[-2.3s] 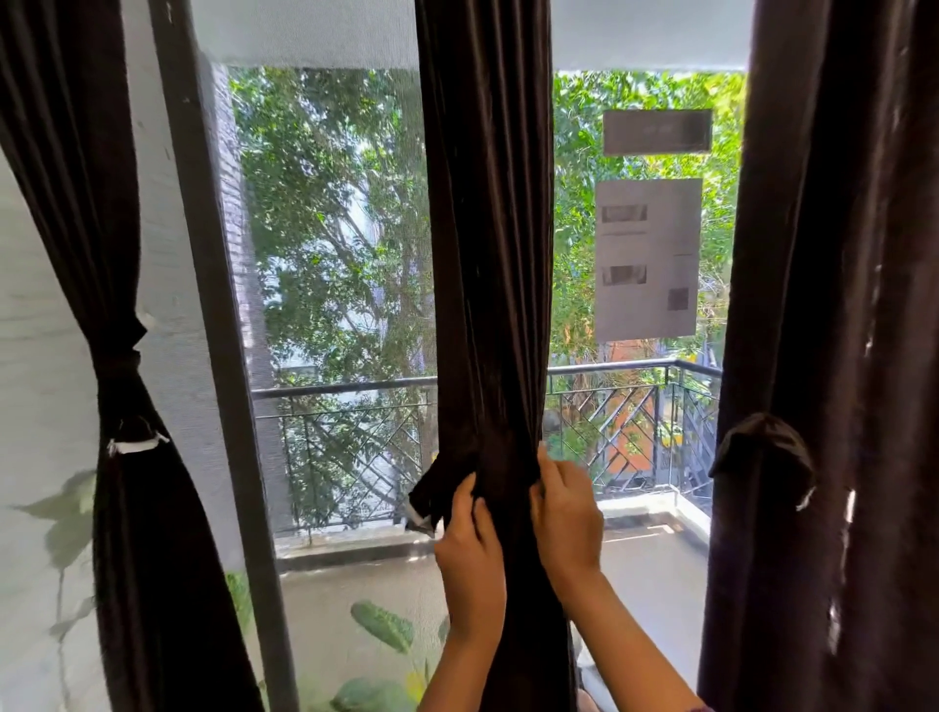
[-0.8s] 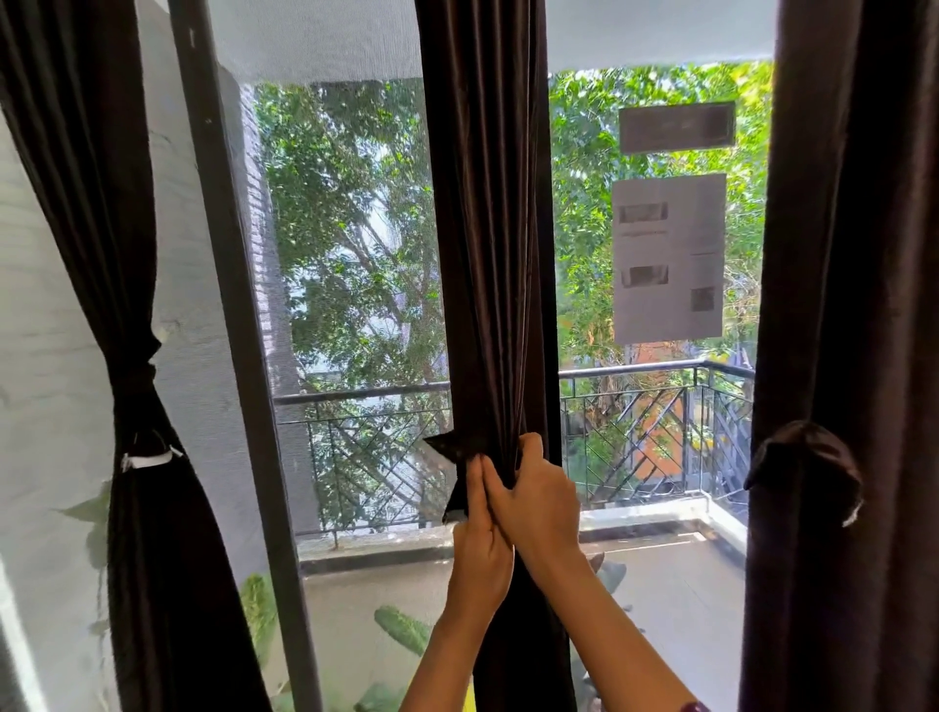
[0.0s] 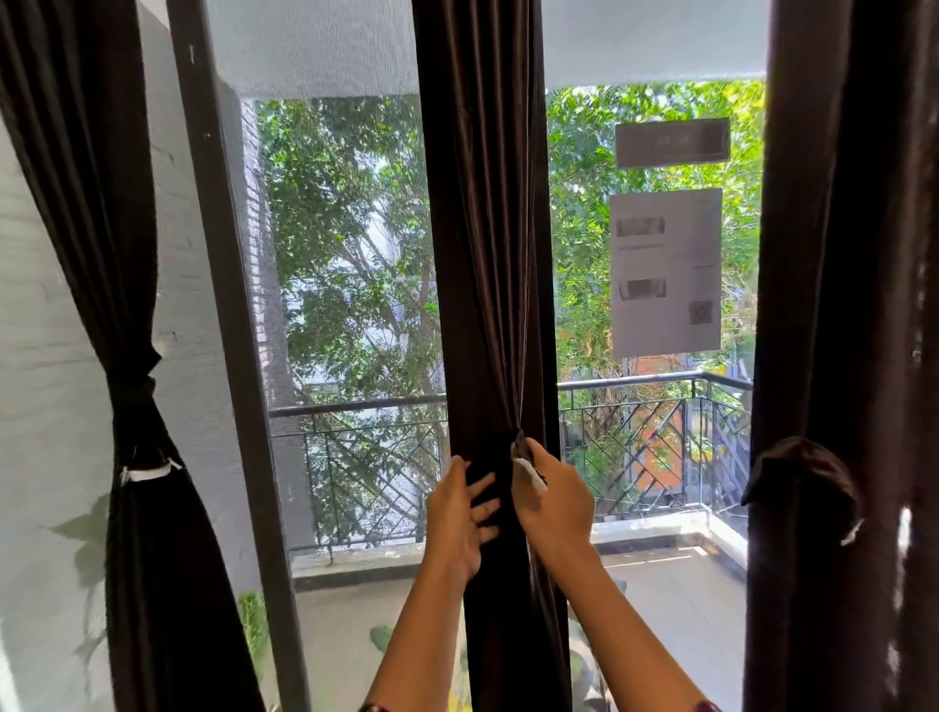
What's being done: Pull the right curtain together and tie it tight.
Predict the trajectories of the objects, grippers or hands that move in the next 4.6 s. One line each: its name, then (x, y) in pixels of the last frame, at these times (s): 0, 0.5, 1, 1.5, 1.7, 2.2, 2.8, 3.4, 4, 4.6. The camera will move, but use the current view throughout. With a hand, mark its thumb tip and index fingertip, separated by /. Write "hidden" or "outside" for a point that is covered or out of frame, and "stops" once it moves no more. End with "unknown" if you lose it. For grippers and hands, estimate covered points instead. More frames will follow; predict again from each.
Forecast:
dark brown curtain: (499, 338) (495, 336) (494, 331) (495, 328) (503, 328) (515, 330) (522, 329) (520, 332) (512, 327) (512, 329)
dark fabric tie-back strap: (496, 458) (501, 448) (499, 447) (512, 449) (520, 449) (534, 448) (536, 452) (544, 458) (541, 448) (536, 446)
left hand: (464, 458)/(482, 460) (487, 460)/(483, 451) (472, 429)/(444, 451) (482, 426)/(488, 426) (496, 427)/(506, 428) (511, 435)/(534, 441) (529, 432)/(561, 444) (535, 424)/(563, 432) (565, 421)/(549, 459) (493, 446)/(562, 468)
right hand: (504, 449)/(508, 458) (523, 440)/(516, 454) (512, 443)/(498, 455) (515, 448)/(505, 447) (517, 445)/(510, 441) (531, 442)/(520, 440) (546, 447)/(543, 450) (551, 452)/(543, 433) (542, 454)/(554, 412) (541, 452)/(542, 445)

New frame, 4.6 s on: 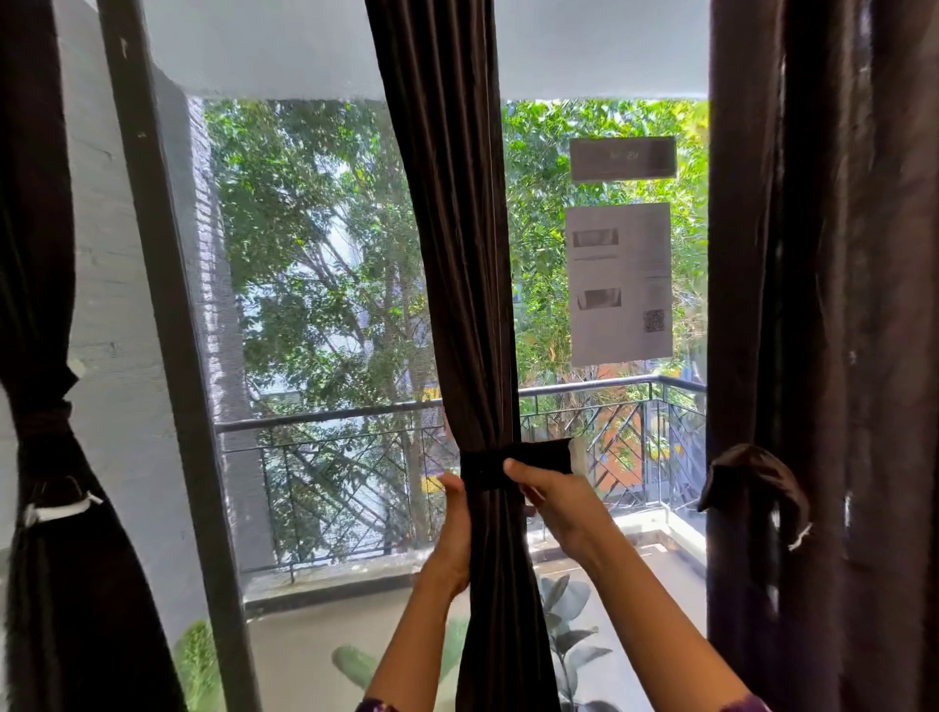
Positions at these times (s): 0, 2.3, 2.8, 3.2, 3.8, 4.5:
dark fabric tie-back strap: (499, 464) hidden (467, 484) (475, 483) (497, 473) (510, 465)

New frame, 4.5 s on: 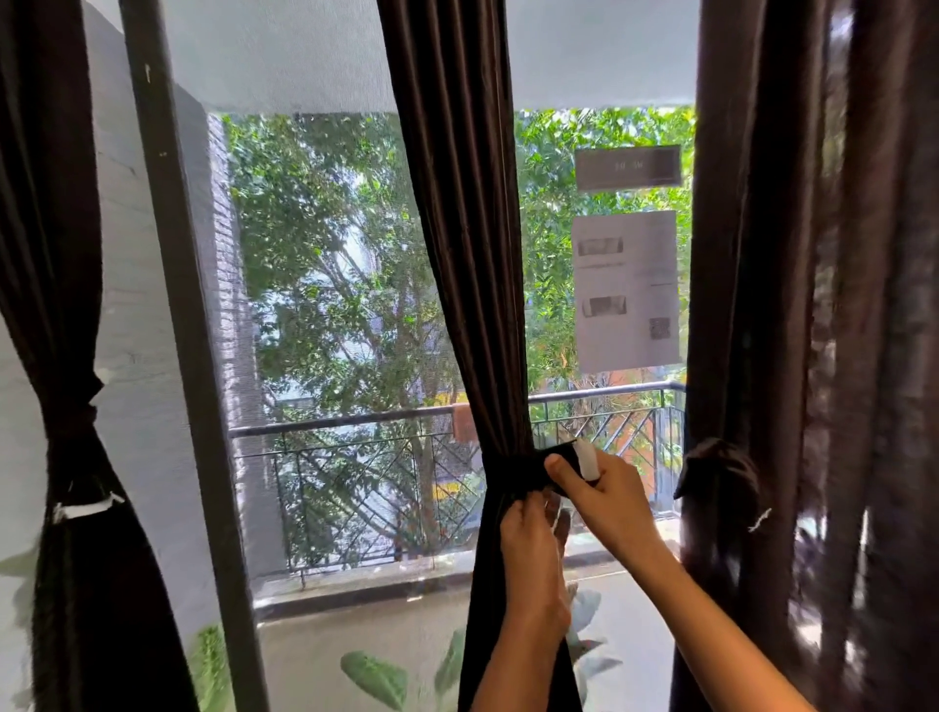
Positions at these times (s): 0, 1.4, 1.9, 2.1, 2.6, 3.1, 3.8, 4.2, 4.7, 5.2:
dark brown curtain: (489, 352) (443, 359) (445, 360) (448, 359) (473, 358) (487, 360) (488, 361) (494, 356) stops
dark fabric tie-back strap: (516, 470) (465, 490) (466, 487) (467, 486) (485, 491) (498, 488) (503, 486) (510, 479) (502, 475) (503, 462)
left hand: (538, 493)/(555, 475) (482, 507)/(492, 525) (480, 509)/(495, 523) (486, 509)/(496, 526) (493, 521)/(472, 516) (509, 520)/(497, 513) (489, 527)/(513, 533) (543, 524)/(549, 508) (525, 502)/(538, 493) (511, 479)/(522, 499)
right hand: (547, 455)/(555, 473) (487, 507)/(500, 510) (472, 467)/(483, 498) (467, 471)/(483, 488) (489, 470)/(487, 484) (509, 474)/(502, 473) (514, 466)/(509, 463) (522, 460)/(516, 472) (509, 459)/(517, 462) (516, 420)/(521, 418)

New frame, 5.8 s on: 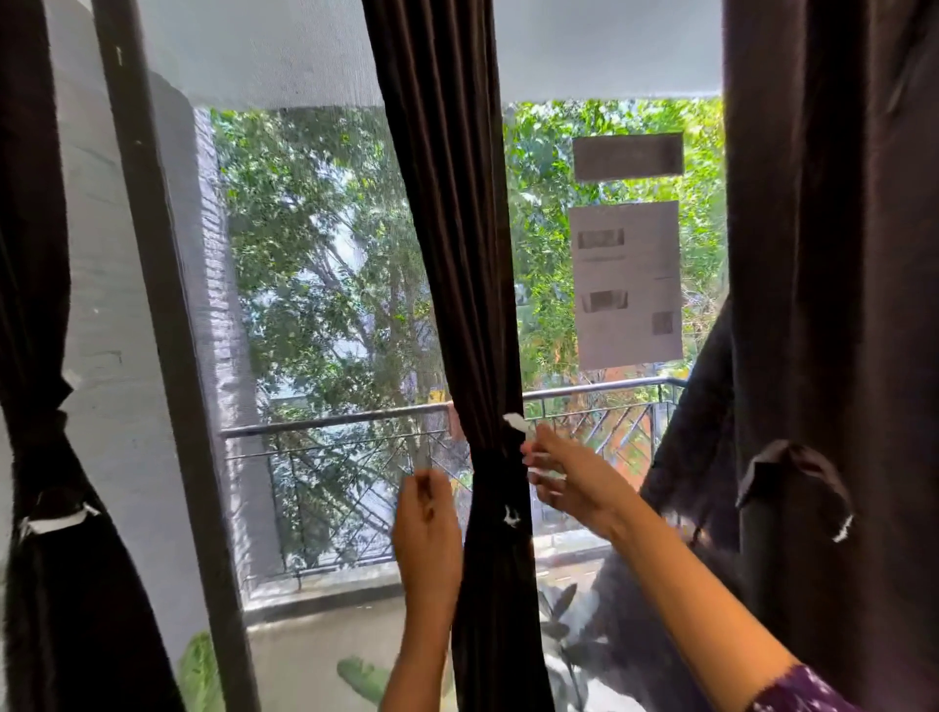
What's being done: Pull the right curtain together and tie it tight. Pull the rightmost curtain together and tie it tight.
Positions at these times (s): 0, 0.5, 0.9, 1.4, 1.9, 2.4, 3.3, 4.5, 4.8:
dark brown curtain: (478, 352) (458, 351) (462, 348) (465, 351) (466, 345) (455, 347) (463, 343) (509, 230) (509, 230)
dark fabric tie-back strap: (502, 467) (474, 480) (480, 482) (482, 484) (484, 474) (475, 471) (478, 484) hidden hidden
left hand: (434, 472)/(449, 485) (468, 472)/(488, 498) (476, 477)/(507, 499) (467, 485)/(493, 501) (472, 480)/(495, 503) (472, 482)/(485, 504) (475, 487)/(501, 514) (843, 234)/(777, 226) (864, 163)/(776, 157)
right hand: (532, 429)/(523, 454) (484, 518)/(484, 520) (497, 534)/(501, 529) (494, 431)/(501, 466) (492, 428)/(501, 433) (483, 429)/(491, 434) (483, 411)/(490, 446) (906, 263)/(937, 264) (898, 207)/outside

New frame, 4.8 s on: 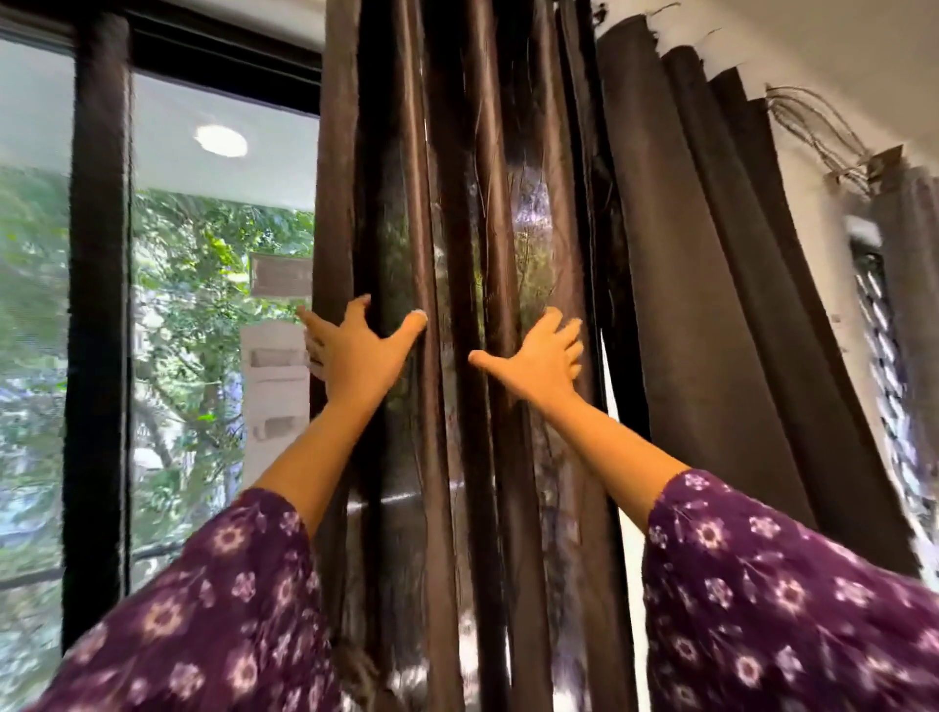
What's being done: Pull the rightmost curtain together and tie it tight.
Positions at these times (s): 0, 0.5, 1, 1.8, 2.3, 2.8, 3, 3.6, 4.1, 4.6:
dark brown curtain: (467, 404) (424, 376) (289, 369) (460, 319) (399, 326) (366, 344) (385, 364) (367, 406) (356, 436) (364, 456)
left hand: (420, 313)/(365, 298) (312, 303)/(298, 275) (196, 288)/(167, 272) (455, 228)/(445, 208) (373, 200)/(373, 198) (334, 230)/(338, 227) (358, 292)/(360, 299) (347, 437)/(366, 433) (349, 556)/(347, 526) (368, 558)/(352, 561)
right hand: (471, 355)/(550, 316) (396, 328)/(396, 308) (202, 309)/(233, 286) (458, 228)/(482, 194) (379, 212)/(390, 160) (341, 245)/(348, 223) (375, 300)/(382, 285) (392, 448)/(380, 432) (380, 566)/(376, 518) (383, 603)/(381, 556)

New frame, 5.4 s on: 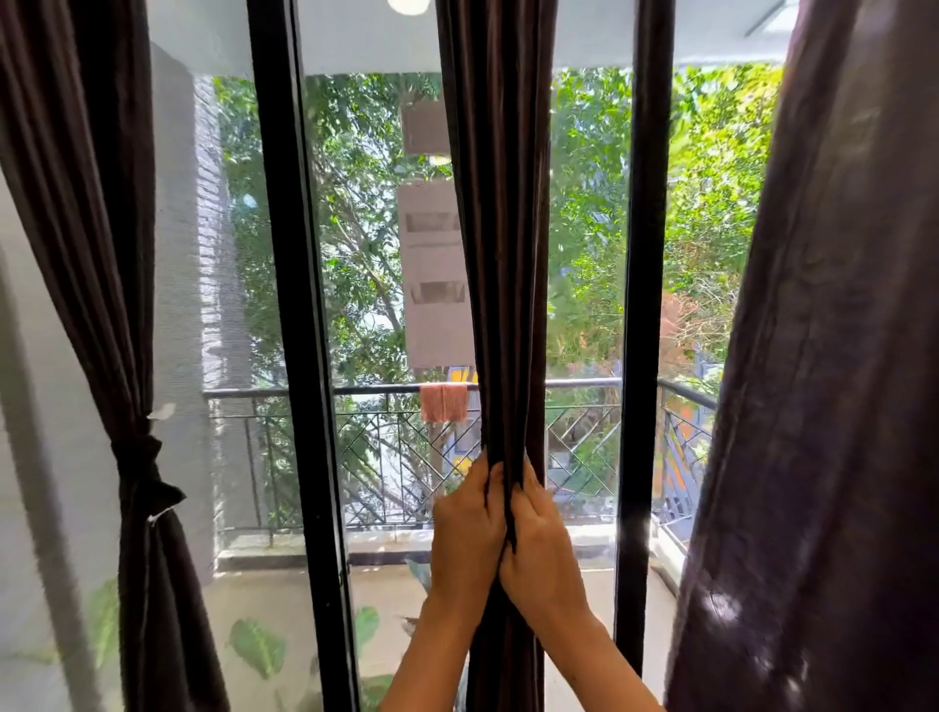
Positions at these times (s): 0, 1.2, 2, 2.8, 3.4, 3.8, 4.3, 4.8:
dark brown curtain: (508, 323) (515, 345) (502, 346) stops
dark fabric tie-back strap: hidden hidden (508, 584) (496, 575) (496, 568) (503, 566) (507, 534) (511, 513)
left hand: (496, 464)/(502, 443) (511, 509)/(508, 459) (493, 513)/(502, 505) (483, 538)/(493, 538) (478, 546)/(496, 538) (494, 558)/(485, 552) (486, 531)/(476, 527) (479, 513)/(473, 519)
right hand: (499, 508)/(501, 450) (494, 601)/(503, 529) (485, 590)/(491, 511) (510, 575)/(524, 540) (482, 600)/(496, 547) (475, 584)/(513, 580) (511, 563)/(556, 575) (541, 532)/(571, 537)

